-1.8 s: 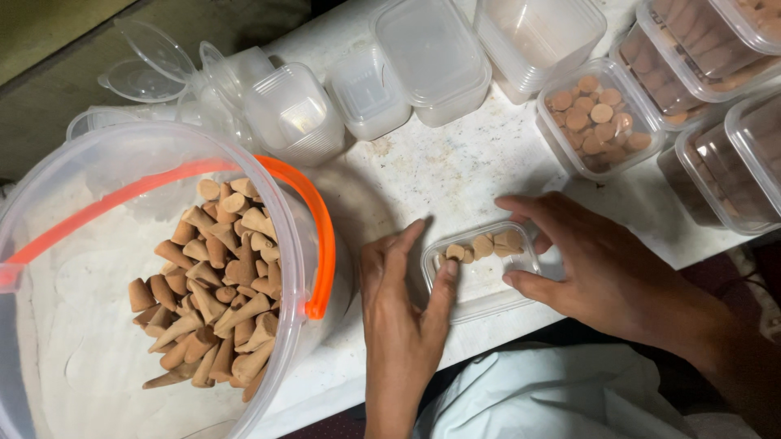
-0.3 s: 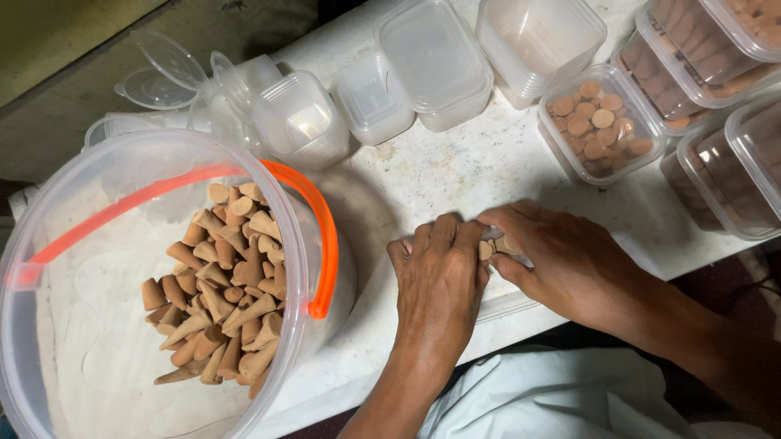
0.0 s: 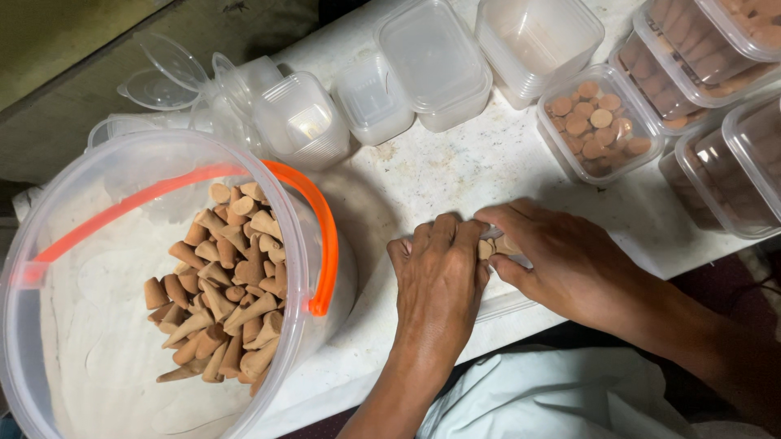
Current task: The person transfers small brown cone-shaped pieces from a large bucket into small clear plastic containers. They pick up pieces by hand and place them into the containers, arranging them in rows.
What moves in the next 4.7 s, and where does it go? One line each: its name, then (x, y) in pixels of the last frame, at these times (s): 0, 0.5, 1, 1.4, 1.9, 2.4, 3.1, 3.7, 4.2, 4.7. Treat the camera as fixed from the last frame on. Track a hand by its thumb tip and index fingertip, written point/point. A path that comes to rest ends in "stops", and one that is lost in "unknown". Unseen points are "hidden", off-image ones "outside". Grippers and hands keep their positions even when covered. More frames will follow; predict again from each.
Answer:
small clear rectangular plastic container: (493, 268) (484, 277) (484, 277) (484, 277) (484, 277) (484, 277) (484, 277) (483, 277) (479, 282) (481, 284)
small tan cone: hidden hidden hidden hidden hidden (293, 267) (477, 285) (458, 291) (445, 296) (445, 296)
left hand: (475, 264)/(482, 230) (456, 287)/(441, 222) (62, 357)/(108, 285) (98, 312)/(119, 293) (82, 328)/(105, 313) (176, 413)/(203, 327) (417, 283)/(428, 241) (420, 292)/(423, 250) (422, 289)/(428, 249) (424, 293)/(435, 267)
right hand: (500, 265)/(483, 223) (503, 254)/(492, 224) (189, 334)/(159, 310) (200, 322)/(199, 331) (202, 306)/(225, 316) (321, 265)/(287, 245) (503, 294)/(480, 275) (451, 308)/(454, 306) (477, 300)/(436, 254) (463, 306)/(441, 258)

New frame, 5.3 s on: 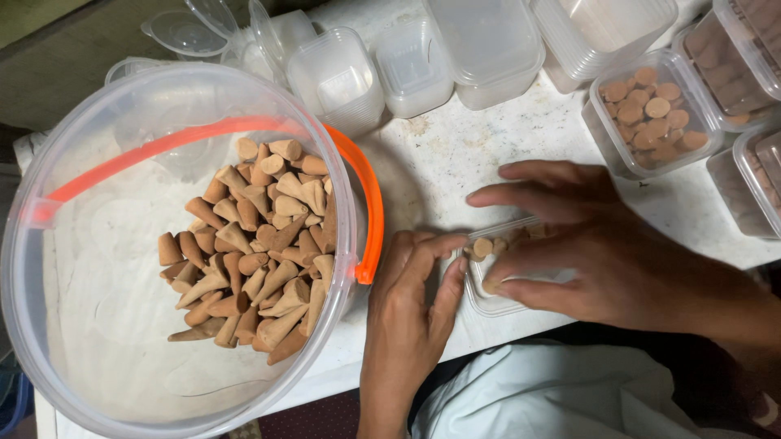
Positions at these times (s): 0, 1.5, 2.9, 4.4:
small tan cone: (492, 284) (500, 267) hidden hidden
left hand: (460, 262)/(463, 238) (480, 246)/(478, 219) (462, 235)/(473, 224) (517, 276)/(503, 205)
right hand: (503, 290)/(500, 288) (516, 294)/(514, 274) (487, 267)/(479, 228) (578, 218)/(559, 205)

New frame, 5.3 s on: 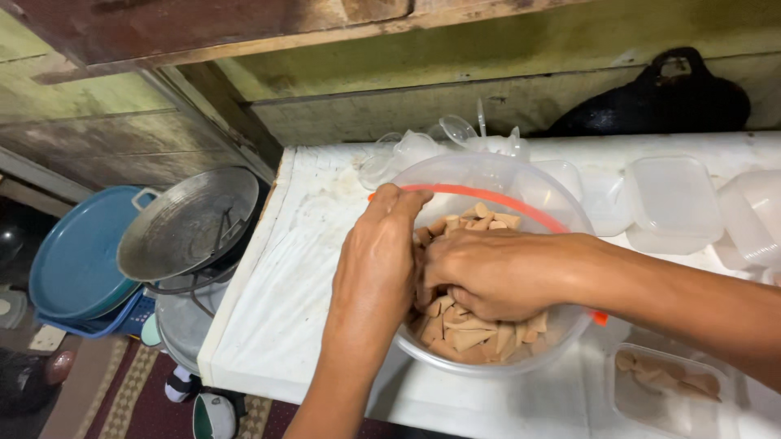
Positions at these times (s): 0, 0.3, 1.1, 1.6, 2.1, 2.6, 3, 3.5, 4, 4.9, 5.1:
small tan cone: hidden hidden (599, 277) (764, 382) (694, 387) (651, 373) (629, 373) stops
left hand: (402, 243)/(426, 194) (412, 243)/(425, 210) (523, 277)/(546, 243) outside (627, 347)/(640, 323) (626, 355)/(635, 331) (626, 360)/(630, 329) (623, 363)/(622, 330) stops
right hand: (467, 289)/(430, 313) (447, 308)/(439, 318) (622, 291)/(570, 284) (773, 392)/(763, 374) (731, 416)/(707, 384) (661, 384)/(663, 391) (640, 395)/(643, 399) (648, 403)/(663, 415) (628, 399)/(639, 402) (637, 398)/(635, 327) (634, 396)/(633, 327)

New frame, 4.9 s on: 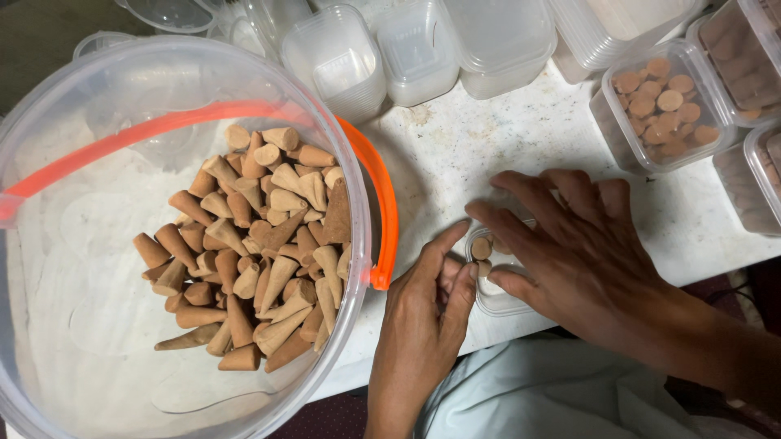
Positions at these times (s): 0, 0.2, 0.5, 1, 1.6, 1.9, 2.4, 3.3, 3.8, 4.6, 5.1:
small tan cone: hidden hidden hidden hidden hidden hidden hidden (608, 274) (640, 254) (539, 303) (521, 291)
left hand: (472, 270)/(467, 227) (472, 270)/(467, 227) (476, 270)/(467, 226) outside/(422, 402) (107, 270)/(127, 255) (67, 265)/(92, 242) (85, 263)/(87, 235) (513, 371)/(543, 329) (472, 280)/(470, 232) (482, 291)/(471, 239) (491, 296)/(472, 242)
right hand: (501, 281)/(477, 213) (498, 281)/(475, 213) (508, 285)/(473, 219) (435, 251)/(429, 236) (274, 195)/(275, 208) (229, 247)/(210, 263) (219, 257)/(229, 262) (598, 290)/(578, 266) (631, 266)/(600, 236) (554, 331)/(520, 293) (524, 316)/(544, 306)

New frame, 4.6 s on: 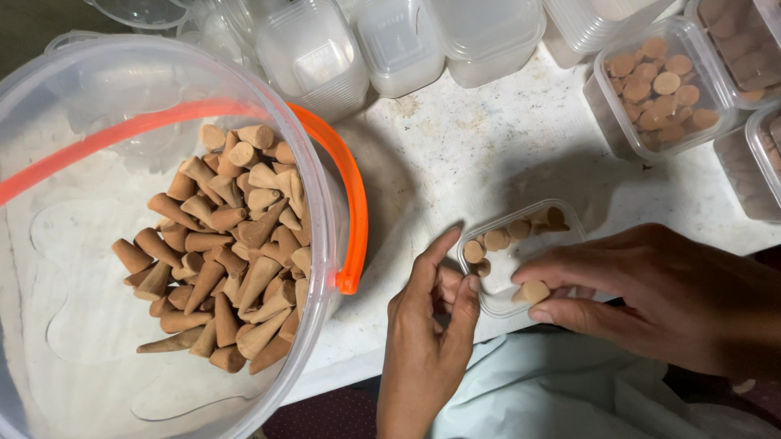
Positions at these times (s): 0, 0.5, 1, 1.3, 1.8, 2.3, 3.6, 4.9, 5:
small tan cone: (532, 293) (515, 280) (500, 280) (496, 284) stops
left hand: (471, 282)/(460, 228) (481, 286)/(463, 231) (480, 288)/(462, 232) (480, 288)/(462, 231) (478, 288)/(463, 233) (472, 288)/(458, 234) (81, 292)/(99, 228) (78, 277)/(113, 227) (69, 275)/(102, 230)
right hand: (546, 321)/(512, 283) (518, 305)/(538, 295) (522, 297)/(525, 303) (510, 299)/(502, 299) (502, 298)/(511, 297) (508, 311)/(495, 288) (237, 207)/(258, 246) (222, 234)/(236, 241) (191, 269)/(245, 240)

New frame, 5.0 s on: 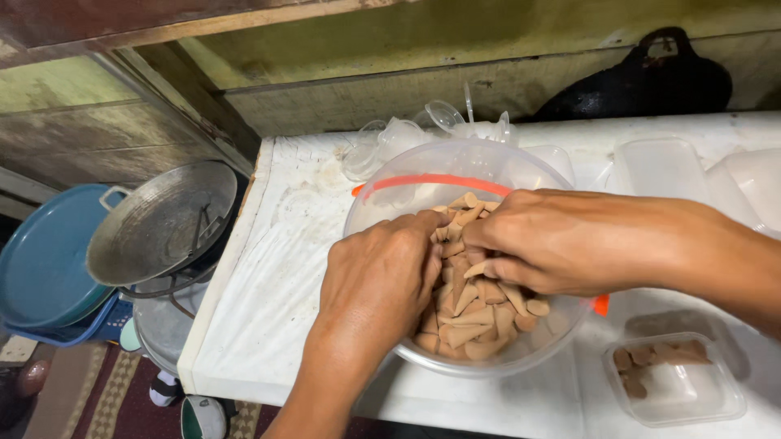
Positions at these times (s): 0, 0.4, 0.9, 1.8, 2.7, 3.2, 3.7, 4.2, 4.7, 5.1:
small tan cone: (480, 268) (769, 302) (735, 342) (708, 374) (739, 378) stops
left hand: (430, 245)/(439, 229) (633, 308)/(644, 258) outside (650, 405)/(629, 339) (661, 433)/(627, 344) (655, 435)/(618, 337) (644, 350)/(641, 340) (627, 362)/(627, 363) (645, 417)/(634, 426) (635, 345)/(635, 336)
right hand: (476, 271)/(519, 268) (684, 309)/(638, 288) (769, 434)/(749, 416) (671, 421)/(666, 415) (692, 411)/(665, 411) (726, 431)/(696, 412) (759, 402)/(738, 375) (733, 372)/(706, 354) (685, 331)/(670, 326) (756, 377)/(736, 356)

